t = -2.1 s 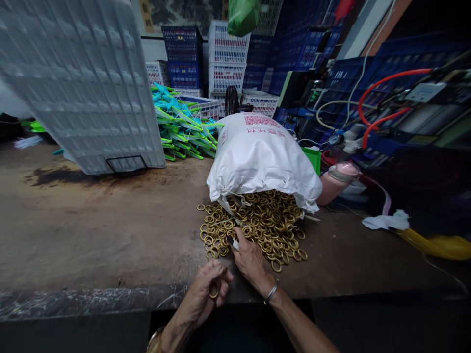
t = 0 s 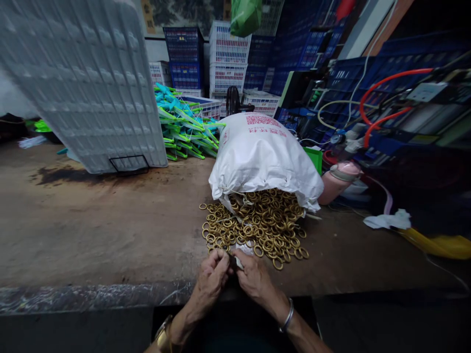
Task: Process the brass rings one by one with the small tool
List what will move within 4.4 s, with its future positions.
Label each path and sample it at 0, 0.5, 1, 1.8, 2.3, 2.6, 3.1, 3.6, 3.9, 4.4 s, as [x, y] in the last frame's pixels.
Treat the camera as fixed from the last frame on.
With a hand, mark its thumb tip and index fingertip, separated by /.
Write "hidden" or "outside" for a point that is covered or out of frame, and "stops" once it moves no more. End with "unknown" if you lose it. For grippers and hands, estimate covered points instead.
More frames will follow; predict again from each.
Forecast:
small knife with white handle: [237, 262] [236, 258] [234, 239] [241, 241] [249, 241] [253, 245] [251, 248] [246, 251] [250, 247] [244, 252]
brass ring: [230, 257] [231, 267] [221, 268] hidden hidden hidden hidden hidden hidden hidden
brass ring: hidden hidden hidden hidden [243, 247] [237, 250] [236, 253] [234, 258] [236, 256] [232, 258]
left hand: [229, 254]/[227, 265] [232, 267]/[230, 280] [221, 263]/[223, 263] [223, 258]/[218, 266] [229, 249]/[228, 251] [235, 247]/[233, 246] [237, 251]/[234, 257] [235, 253]/[231, 259] [236, 259]/[236, 255] [235, 257]/[231, 266]
right hand: [242, 268]/[231, 265] [243, 266]/[234, 260] [237, 240]/[233, 235] [243, 242]/[238, 242] [247, 240]/[242, 240] [242, 241]/[242, 250] [239, 247]/[240, 257] [237, 250]/[235, 253] [237, 251]/[237, 254] [232, 251]/[232, 259]

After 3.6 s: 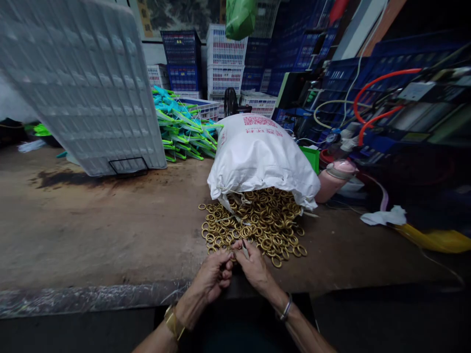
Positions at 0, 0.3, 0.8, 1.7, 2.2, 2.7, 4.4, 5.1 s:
small knife with white handle: [245, 249] [249, 246] [243, 250] [239, 257] [235, 260] [242, 251] hidden [272, 258]
brass ring: hidden hidden hidden hidden hidden hidden [246, 255] [262, 263]
left hand: [234, 252]/[230, 257] [235, 257]/[235, 253] [233, 255]/[230, 264] [230, 252]/[227, 260] [231, 255]/[227, 263] [228, 267]/[228, 277] [250, 258]/[249, 260] [268, 262]/[262, 272]
right hand: [236, 249]/[234, 251] [236, 249]/[237, 252] [231, 249]/[232, 257] [236, 257]/[231, 261] [240, 267]/[228, 256] [248, 257]/[241, 253] unknown

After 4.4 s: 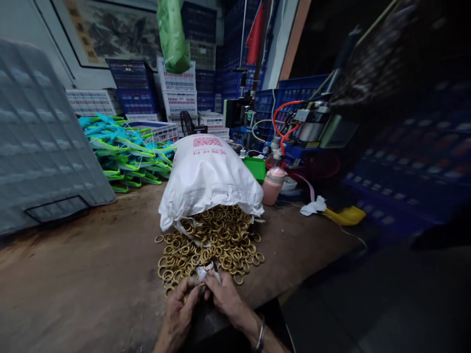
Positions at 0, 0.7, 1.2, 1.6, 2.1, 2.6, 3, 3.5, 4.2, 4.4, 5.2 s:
small knife with white handle: hidden [229, 280] [233, 277] [220, 294] [213, 281] [194, 274] [203, 274] [207, 284] [209, 279] [209, 280] [205, 294]
bunch of brass rings: hidden hidden hidden hidden hidden [173, 333] [172, 318] [174, 303] [179, 306] [178, 308] [176, 309]
brass ring: [202, 286] [218, 290] [219, 291] [212, 288] [210, 312] hidden hidden hidden hidden hidden hidden
brass ring: hidden hidden hidden hidden hidden hidden [197, 269] [192, 290] [194, 290] [194, 292] [192, 293]
left hand: [205, 289]/[206, 292] [221, 288]/[220, 300] [220, 291]/[219, 301] [213, 288]/[212, 295] [204, 305]/[204, 322] [180, 304]/[182, 302] [180, 290]/[180, 297] [190, 287]/[188, 299] [194, 290]/[196, 299] [194, 292]/[195, 302] [191, 290]/[191, 302]

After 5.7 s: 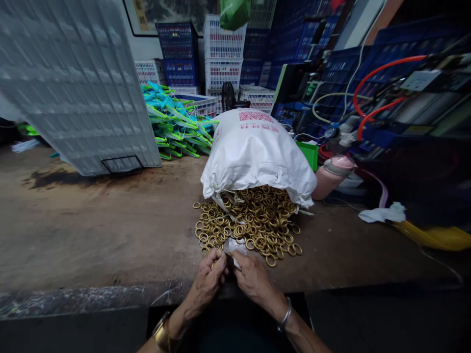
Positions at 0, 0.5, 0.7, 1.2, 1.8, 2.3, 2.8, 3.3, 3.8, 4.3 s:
small knife with white handle: [235, 262] [234, 263] [233, 262] [224, 237] [229, 238] [240, 248] [242, 249] [240, 248] [231, 262] [230, 256]
bunch of brass rings: [213, 266] [212, 268] [209, 274] [201, 286] [203, 277] [209, 259] hidden hidden hidden [204, 280]
brass ring: [227, 257] [225, 258] [222, 263] [210, 269] hidden hidden hidden hidden hidden hidden
brass ring: hidden hidden hidden hidden [224, 235] [224, 253] [228, 253] [226, 256] [222, 254] [221, 267]
left hand: [228, 256]/[225, 266] [226, 258]/[224, 268] [225, 264]/[223, 278] [207, 259]/[211, 267] [209, 252]/[210, 261] [223, 249]/[222, 259] [231, 254]/[230, 263] [225, 254]/[225, 265] [220, 252]/[219, 262] [220, 267]/[219, 279]
right hand: [238, 269]/[230, 266] [239, 270]/[230, 267] [240, 269]/[232, 267] [225, 239]/[222, 231] [229, 240]/[224, 238] [228, 246]/[229, 252] [229, 250]/[233, 256] [228, 248]/[231, 258] [232, 268]/[224, 267] [237, 265]/[231, 260]

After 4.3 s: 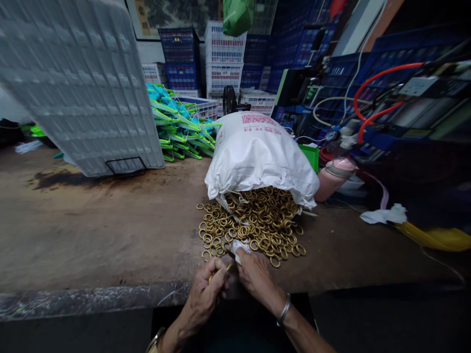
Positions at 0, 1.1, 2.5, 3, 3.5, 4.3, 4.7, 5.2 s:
small knife with white handle: [235, 257] [232, 246] [238, 262] [235, 255] [231, 265] [229, 244] [229, 240] [240, 245]
bunch of brass rings: [211, 279] [209, 281] [214, 269] [215, 279] [209, 271] [209, 286] [207, 285] [202, 266]
brass ring: hidden [231, 234] [230, 256] [233, 267] [222, 259] [215, 267] [215, 270] hidden
left hand: [228, 267]/[226, 279] [215, 257]/[214, 263] [229, 256]/[229, 268] [231, 264]/[231, 278] [223, 258]/[221, 269] [214, 258]/[218, 269] [215, 264]/[218, 261] [216, 256]/[214, 264]
right hand: [242, 266]/[236, 260] [235, 248]/[230, 247] [238, 265]/[233, 268] [240, 263]/[233, 260] [236, 271]/[225, 267] [234, 247]/[229, 240] [230, 242]/[229, 241] [232, 248]/[232, 252]

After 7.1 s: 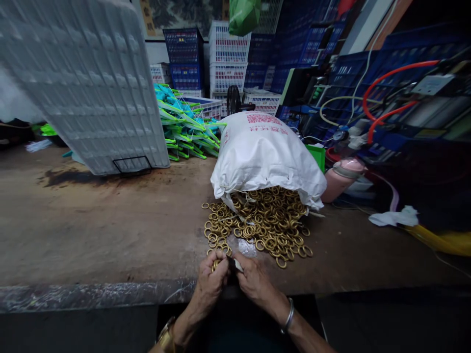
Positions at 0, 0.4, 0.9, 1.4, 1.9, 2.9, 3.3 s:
small knife with white handle: [237, 264] [239, 254] [229, 243] [241, 240] [245, 257] [244, 253] [246, 251]
bunch of brass rings: [215, 266] [215, 283] [212, 288] [213, 281] [217, 263] [216, 266] [216, 266]
brass ring: [229, 258] [230, 270] [219, 276] hidden hidden hidden hidden
brass ring: hidden hidden hidden [236, 244] [233, 259] stops
left hand: [231, 258]/[227, 265] [232, 272]/[228, 282] [219, 265]/[222, 272] [221, 260]/[219, 265] [231, 253]/[232, 265] [231, 259]/[231, 270] [232, 257]/[232, 270]
right hand: [242, 272]/[230, 268] [247, 263]/[239, 255] [231, 243]/[229, 245] [242, 243]/[238, 243] [237, 255]/[234, 257] [233, 253]/[233, 258] [234, 250]/[233, 258]

